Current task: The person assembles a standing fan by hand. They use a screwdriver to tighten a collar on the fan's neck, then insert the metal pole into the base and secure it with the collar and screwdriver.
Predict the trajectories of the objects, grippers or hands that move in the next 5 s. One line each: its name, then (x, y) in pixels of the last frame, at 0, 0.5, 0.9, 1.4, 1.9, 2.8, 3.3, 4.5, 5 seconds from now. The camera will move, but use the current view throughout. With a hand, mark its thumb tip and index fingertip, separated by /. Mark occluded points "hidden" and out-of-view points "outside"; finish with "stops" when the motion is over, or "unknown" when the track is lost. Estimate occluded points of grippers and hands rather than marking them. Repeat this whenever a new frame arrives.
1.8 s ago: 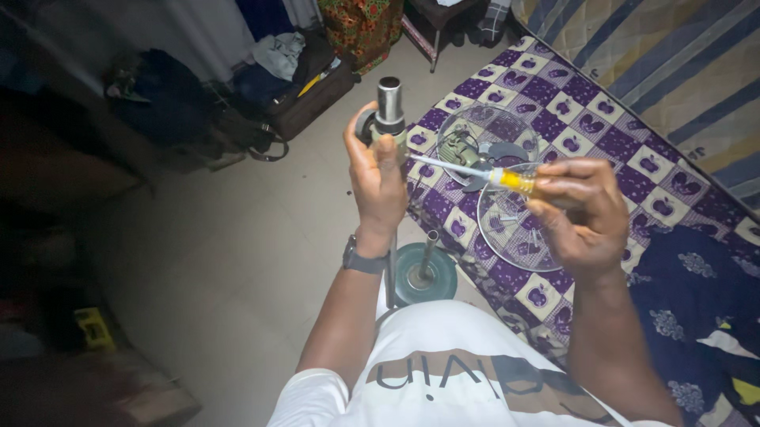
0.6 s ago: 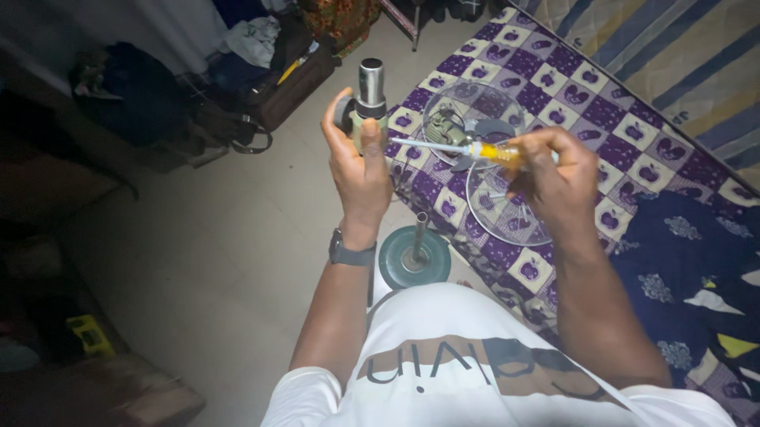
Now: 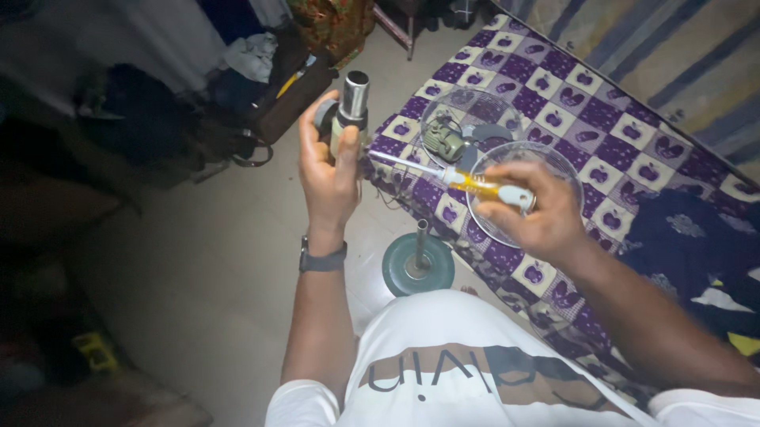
yellow-handled screwdriver: (461, 180) (422, 158) (423, 162) (415, 156) (421, 159) (426, 157) (416, 168) (423, 155) (421, 148)
metal fan pole with green collar: (347, 133) (316, 137) (326, 152) (324, 157) (322, 155) (328, 157) (318, 158) (323, 178) (324, 180)
left hand: (353, 133)/(336, 100) (345, 112)/(300, 97) (298, 132)/(296, 109) (286, 129)/(292, 102) (285, 137)/(295, 111) (306, 143)/(303, 124) (283, 144)/(290, 116) (291, 164)/(286, 129) (294, 166)/(289, 131)
right hand: (484, 205)/(495, 175) (444, 178)/(445, 152) (436, 161)/(435, 153) (430, 166)/(438, 147) (424, 168)/(431, 151) (440, 171)/(437, 159) (429, 176)/(424, 165) (456, 165)/(463, 142) (461, 144)/(459, 129)

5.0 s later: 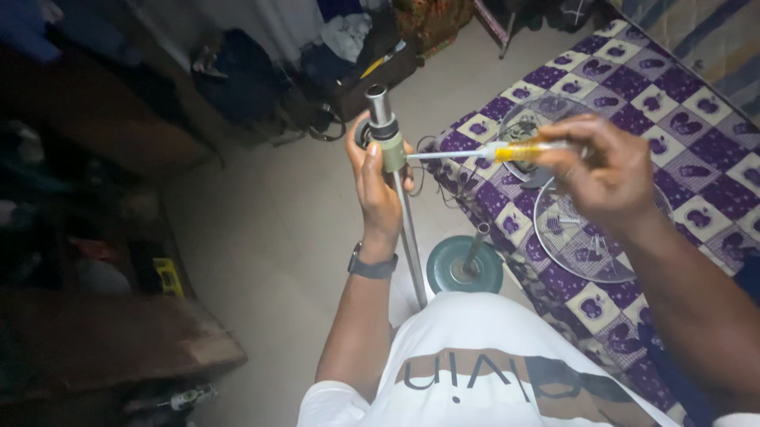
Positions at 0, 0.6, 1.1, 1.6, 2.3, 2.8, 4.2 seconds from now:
yellow-handled screwdriver: (499, 152) (494, 153) (495, 155) (487, 154) (488, 160) (492, 159) (475, 186)
left hand: (370, 147)/(372, 113) (365, 147)/(366, 114) (370, 147)/(368, 116) (365, 142)/(367, 116) (361, 146)/(361, 113) (369, 154)/(358, 118) (356, 145)/(373, 136)
right hand: (543, 155)/(544, 139) (542, 172)/(559, 125) (534, 157)/(543, 138) (523, 163)/(532, 137) (523, 171)/(538, 148) (539, 152)/(535, 148) (502, 210)/(509, 180)

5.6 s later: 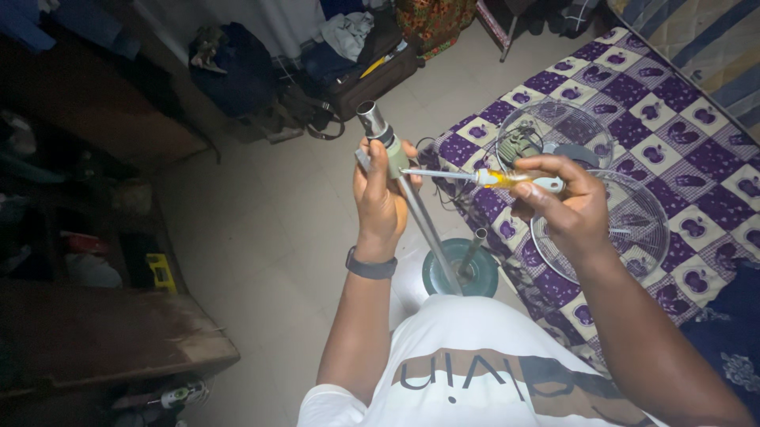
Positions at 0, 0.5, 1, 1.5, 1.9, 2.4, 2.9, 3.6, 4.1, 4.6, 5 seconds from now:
yellow-handled screwdriver: (488, 178) (492, 183) (490, 181) (477, 198) (481, 184) (494, 180) (492, 178) (495, 174) (493, 174) (482, 180) (476, 198)
metal fan pole with green collar: (399, 172) (398, 172) (397, 172) (389, 169) (382, 164) (394, 173) (393, 171) (398, 165) (399, 166) (392, 164) (391, 164)
left hand: (372, 145)/(389, 145) (375, 147)/(386, 141) (371, 145)/(384, 143) (372, 147)/(369, 136) (377, 153)/(367, 141) (367, 161)/(387, 137) (366, 161)/(384, 137) (380, 161)/(388, 136) (384, 157)/(389, 138) (374, 152)/(385, 134) (377, 145)/(393, 141)
right hand: (523, 189)/(521, 167) (527, 195)/(528, 172) (525, 196)/(527, 172) (495, 225)/(502, 205) (513, 198)/(516, 175) (529, 197)/(538, 178) (521, 196)/(530, 179) (532, 172)/(532, 164) (530, 169)/(522, 169) (515, 188)/(508, 179) (491, 214)/(491, 196)

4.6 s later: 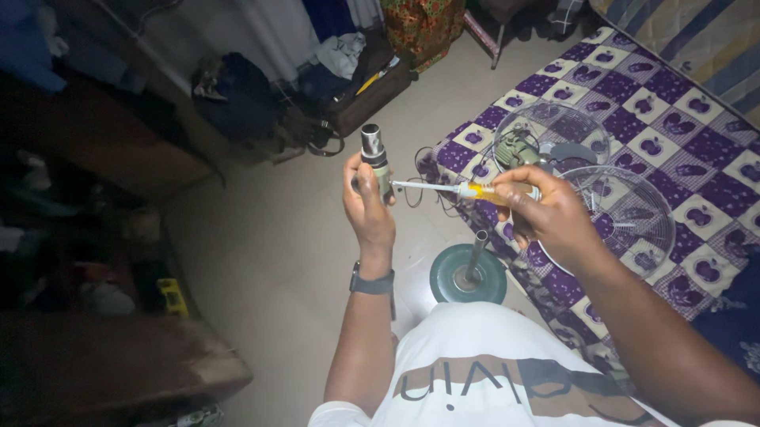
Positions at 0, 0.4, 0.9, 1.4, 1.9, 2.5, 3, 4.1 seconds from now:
yellow-handled screwdriver: (470, 190) (465, 208) (463, 212) (473, 208) (476, 214) (488, 209) (486, 210) (484, 223)
metal fan pole with green collar: (381, 180) (381, 181) (384, 177) (391, 178) (395, 174) (406, 174) stops
left hand: (362, 170)/(372, 152) (364, 164)/(381, 158) (367, 160)/(383, 155) (374, 162)/(387, 154) (375, 156)/(392, 146) (394, 159)/(404, 148) (396, 163)/(404, 151) (406, 171)/(412, 155)
right hand: (502, 195)/(496, 187) (481, 222)/(479, 204) (471, 226)/(465, 199) (477, 224)/(487, 209) (480, 232)/(488, 213) (490, 225)/(505, 210) (480, 228)/(491, 209) (473, 239)/(489, 218)

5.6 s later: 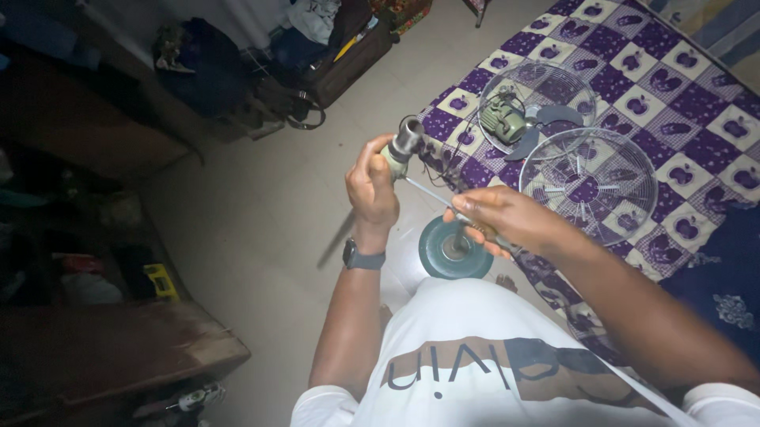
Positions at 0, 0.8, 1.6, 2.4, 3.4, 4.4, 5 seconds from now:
yellow-handled screwdriver: (457, 210) (457, 208) (459, 204) (422, 182) (342, 115) (283, 62) outside
metal fan pole with green collar: (395, 161) (395, 166) (377, 172) (384, 175) (329, 155) (257, 73) (265, 26)
left hand: (381, 153)/(394, 137) (385, 155)/(399, 140) (351, 161)/(370, 137) (401, 172)/(373, 156) (338, 167)/(334, 169) (255, 95)/(261, 115) (258, 45)/(268, 64)
right hand: (457, 204)/(446, 220) (455, 205)/(448, 207) (454, 211)/(465, 229) (424, 170)/(414, 164) (338, 118)/(339, 139) (269, 37)/(273, 75) (267, 6)/outside

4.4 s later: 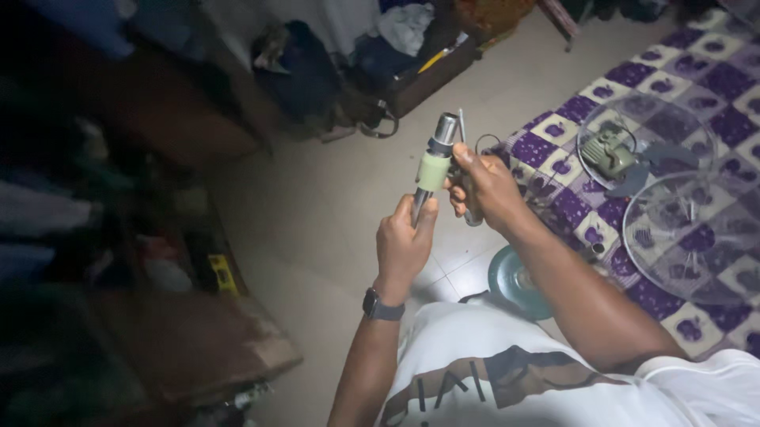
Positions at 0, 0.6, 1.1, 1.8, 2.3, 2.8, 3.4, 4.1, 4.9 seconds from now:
yellow-handled screwdriver: (465, 166) (513, 110) (441, 78) (374, 74) (399, 74) (519, 118) (586, 66) (515, 81) (537, 86)
metal fan pole with green collar: (432, 173) (460, 132) (402, 69) (359, 44) (389, 51) (487, 79) (533, 50) (536, 32) (520, 42)
left hand: (433, 201)/(424, 213) (449, 151)/(442, 163) (396, 83)/(389, 94) (336, 48)/(344, 51) (367, 55)/(383, 63) (460, 86)/(469, 86) (508, 55)/(517, 58) (506, 37)/(501, 53) (487, 21)/(495, 54)
right hand: (460, 143)/(446, 174) (481, 121)/(474, 107) (427, 58)/(424, 65) (365, 51)/(387, 52) (397, 61)/(398, 64) (507, 95)/(503, 102) (596, 54)/(558, 64) (580, 43)/(524, 66) (519, 60)/(545, 61)

